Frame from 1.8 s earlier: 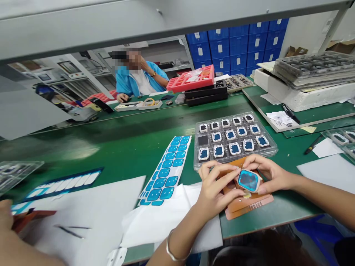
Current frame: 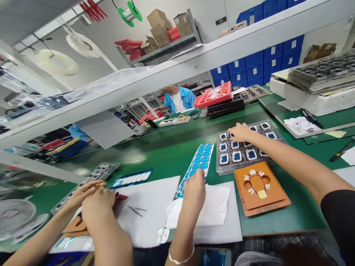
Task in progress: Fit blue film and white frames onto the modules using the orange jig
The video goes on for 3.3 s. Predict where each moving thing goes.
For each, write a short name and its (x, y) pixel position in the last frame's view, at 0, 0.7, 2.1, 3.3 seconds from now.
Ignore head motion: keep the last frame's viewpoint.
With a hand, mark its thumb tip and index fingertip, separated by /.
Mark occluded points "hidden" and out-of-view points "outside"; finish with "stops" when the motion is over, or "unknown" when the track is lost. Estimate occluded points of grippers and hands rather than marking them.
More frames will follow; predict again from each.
white-framed module: (233, 135) (249, 153) (256, 174) (260, 177)
blue film piece: (203, 176) (258, 180) hidden hidden
left hand: (202, 181)/(207, 178) (264, 210)/(264, 185) (258, 192)/(251, 172) (264, 203)/(259, 168)
right hand: (228, 140)/(227, 135) (255, 152)/(249, 153) (263, 186)/(260, 178) (263, 190)/(259, 175)

